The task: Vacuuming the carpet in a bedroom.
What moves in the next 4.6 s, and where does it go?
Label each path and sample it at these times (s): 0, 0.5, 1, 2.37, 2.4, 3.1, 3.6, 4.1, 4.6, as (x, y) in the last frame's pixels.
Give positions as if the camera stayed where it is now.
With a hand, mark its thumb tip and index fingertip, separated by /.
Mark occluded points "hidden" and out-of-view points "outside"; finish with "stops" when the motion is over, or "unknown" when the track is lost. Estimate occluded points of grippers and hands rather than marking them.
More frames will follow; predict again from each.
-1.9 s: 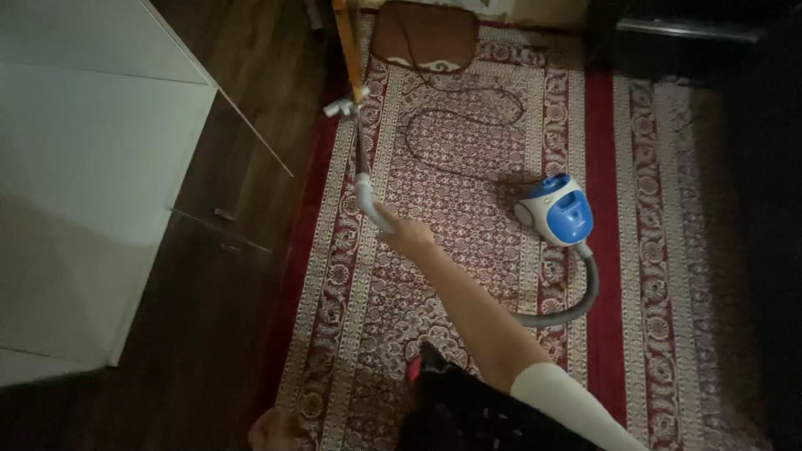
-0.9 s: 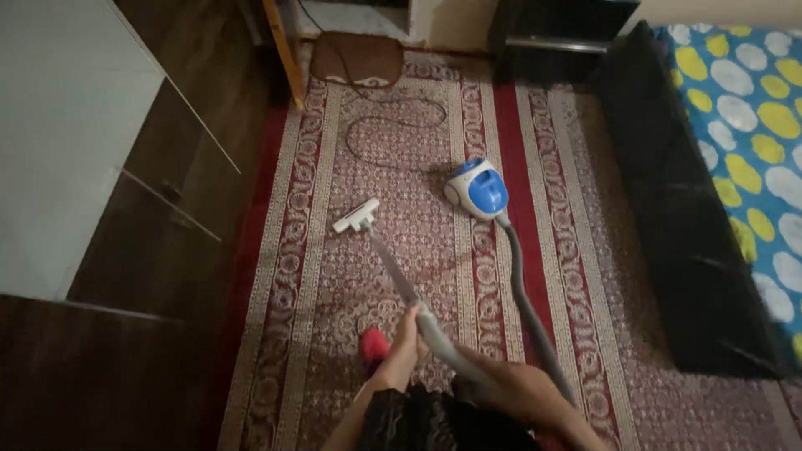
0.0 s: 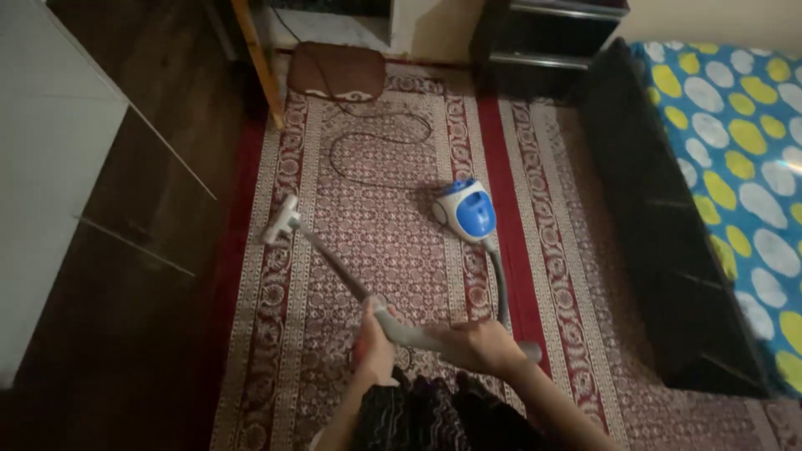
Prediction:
vacuum cleaner wand with grey handle and white floor head: (356, 289) (315, 251) (392, 292) (349, 244) (349, 242) (468, 340) (451, 279) (427, 166) (420, 207)
left hand: (373, 297)/(380, 309) (326, 261)/(333, 259) (416, 303)/(418, 305) (354, 267)/(372, 268) (355, 264)/(372, 267) (499, 379)/(496, 389) (464, 315)/(461, 326) (430, 194)/(426, 200) (422, 243)/(419, 251)
right hand: (442, 352)/(427, 328) (393, 284)/(371, 276) (488, 362)/(474, 330) (388, 326)/(397, 286) (387, 322)/(395, 283) outside/(525, 430) (470, 401)/(492, 355) (426, 236)/(451, 209) (420, 297)/(449, 261)

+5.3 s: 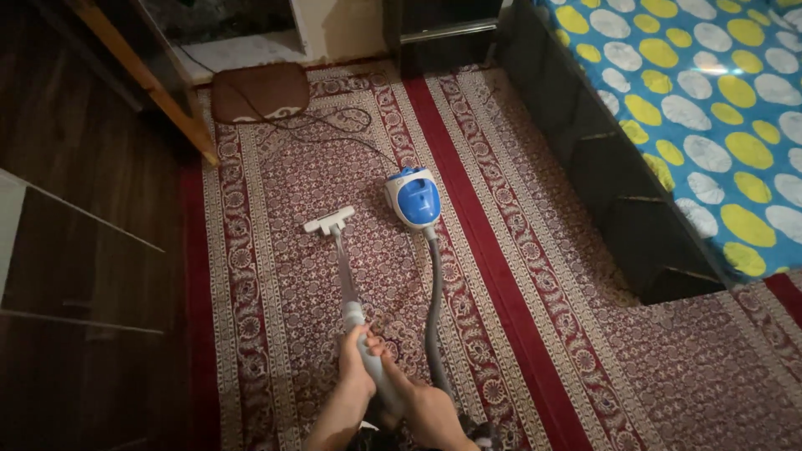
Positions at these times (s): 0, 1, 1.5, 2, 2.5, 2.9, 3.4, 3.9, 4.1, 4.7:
vacuum cleaner wand with grey handle and white floor head: (350, 293) (259, 141) (269, 204) (300, 268) (289, 250) (239, 190) (218, 164) (272, 213) (294, 223) (289, 218)
left hand: (367, 326)/(368, 336) (280, 175)/(279, 182) (286, 235)/(288, 241) (323, 293)/(325, 301) (328, 281)/(331, 284) (280, 226)/(282, 230) (259, 204)/(261, 209) (311, 246)/(311, 252) (332, 253)/(335, 262) (324, 260)/(323, 268)
right hand: (400, 404)/(388, 354) (276, 207)/(282, 172) (301, 286)/(303, 242) (364, 350)/(348, 304) (346, 329)/(338, 283) (287, 244)/(278, 210) (262, 214)/(250, 184) (322, 269)/(311, 230) (346, 290)/(337, 243) (329, 273)/(329, 254)

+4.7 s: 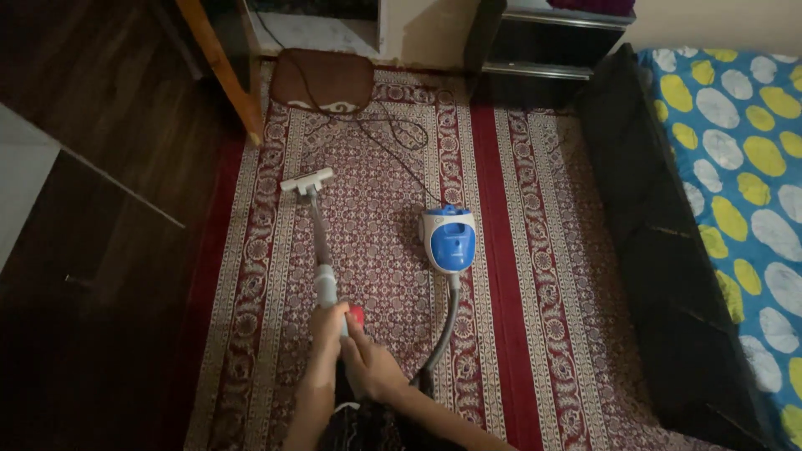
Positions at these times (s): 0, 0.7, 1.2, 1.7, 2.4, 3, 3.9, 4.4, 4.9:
vacuum cleaner wand with grey handle and white floor head: (323, 257) (280, 148) (290, 188) (332, 287) (469, 230) (502, 197) (500, 104) (470, 52) (453, 50)
left hand: (345, 302)/(342, 309) (293, 190)/(295, 195) (302, 231)/(303, 237) (341, 324)/(341, 333) (456, 298)/(454, 303) (482, 246)/(478, 252) (470, 161)/(471, 170) (401, 107)/(405, 113) (382, 115)/(386, 119)
right hand: (348, 342)/(354, 314) (279, 198)/(294, 181) (293, 259)/(302, 237) (326, 402)/(356, 343) (429, 358)/(471, 319) (446, 266)/(488, 250) (487, 166)/(508, 148) (460, 117)/(476, 90) (435, 112)/(453, 89)

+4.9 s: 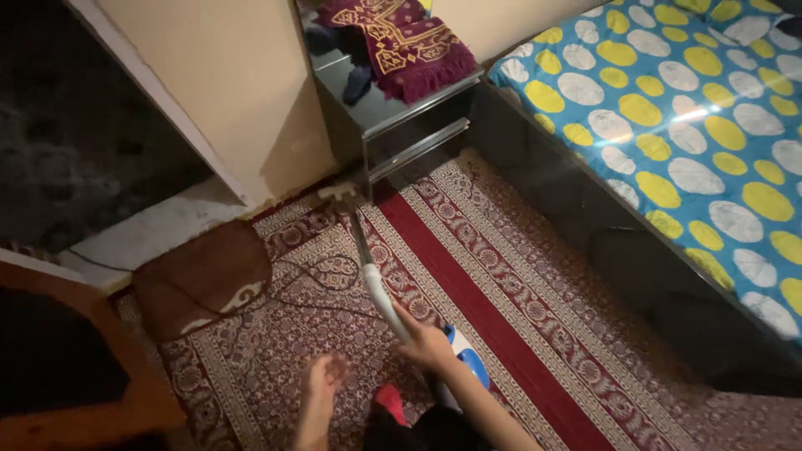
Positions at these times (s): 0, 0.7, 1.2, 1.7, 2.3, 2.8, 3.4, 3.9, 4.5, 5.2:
vacuum cleaner wand with grey handle and white floor head: (366, 258) (448, 378) (337, 266) (366, 287) (548, 382) (550, 331) (524, 244) (546, 334) (525, 333) (569, 265)
left hand: (327, 356)/(333, 355) (408, 420)/(418, 421) (331, 393)/(340, 399) (352, 333)/(368, 332) (544, 413)/(544, 418) (539, 356)/(538, 364) (515, 284)/(511, 289) (545, 383)/(536, 388) (502, 374)/(494, 380) (544, 302)/(534, 306)
right hand: (397, 348)/(397, 303) outside/(509, 433) (391, 341)/(366, 304) (408, 372)/(402, 332) outside (572, 439)/(585, 398) (515, 310)/(534, 288) (524, 414)/(560, 395) (479, 400)/(515, 384) (532, 295)/(563, 295)

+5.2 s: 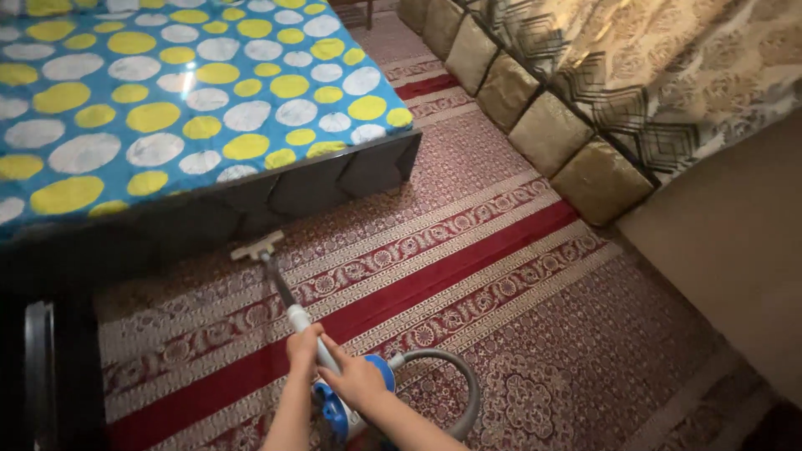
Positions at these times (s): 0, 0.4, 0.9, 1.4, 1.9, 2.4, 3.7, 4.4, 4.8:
vacuum cleaner wand with grey handle and white floor head: (289, 301) (310, 322) (348, 379) (344, 359) (300, 294) (324, 307) (498, 316) (525, 303) (548, 255)
left hand: (319, 326)/(320, 335) (339, 350)/(339, 360) (367, 399)/(366, 406) (365, 379)/(362, 387) (323, 316)/(323, 319) (344, 342)/(345, 346) (502, 369)/(496, 373) (532, 358)/(521, 361) (543, 303)/(530, 300)
right hand: (319, 371)/(324, 333) (346, 406)/(346, 361) outside/(389, 434) outside/(382, 404) (324, 364)/(329, 321) (347, 395)/(354, 347) (488, 407)/(511, 382) (514, 382)/(550, 377) (525, 311)/(538, 316)

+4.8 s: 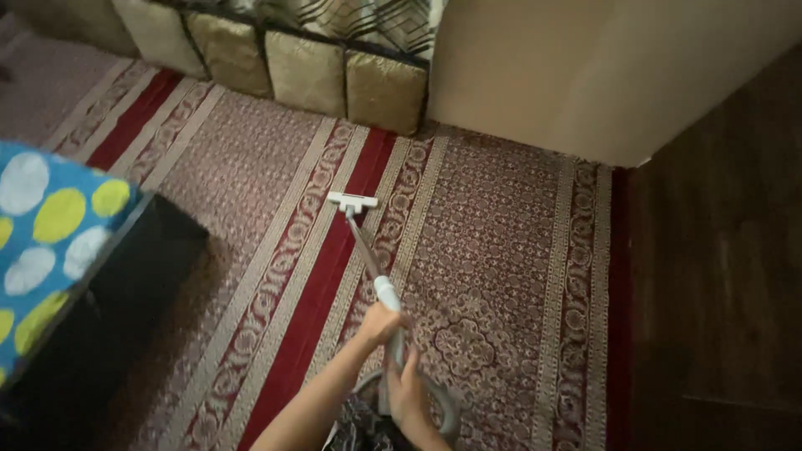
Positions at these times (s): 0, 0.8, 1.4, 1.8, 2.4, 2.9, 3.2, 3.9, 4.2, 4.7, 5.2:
vacuum cleaner wand with grey handle and white floor head: (376, 271) (344, 240) (316, 309) (327, 286) (318, 226) (331, 195) (315, 144) (281, 172) (334, 233) (335, 239) (333, 176)
left hand: (406, 320)/(396, 321) (365, 286)/(360, 291) (332, 362)/(334, 369) (349, 337)/(351, 344) (343, 267)/(343, 275) (359, 242)/(355, 251) (326, 187)/(326, 194) (300, 214)/(304, 220) (350, 272)/(351, 282) (327, 259)/(335, 271) (295, 215)/(300, 218)
right hand: (390, 360)/(409, 343) (344, 319)/(367, 297) (330, 435)/(346, 371) (348, 397)/(361, 345) (332, 305)/(351, 271) (344, 284)/(367, 252) (311, 226)/(333, 195) (272, 248)/(290, 233) (334, 321)/(340, 310) (328, 303)/(319, 309) (310, 252)/(325, 234)

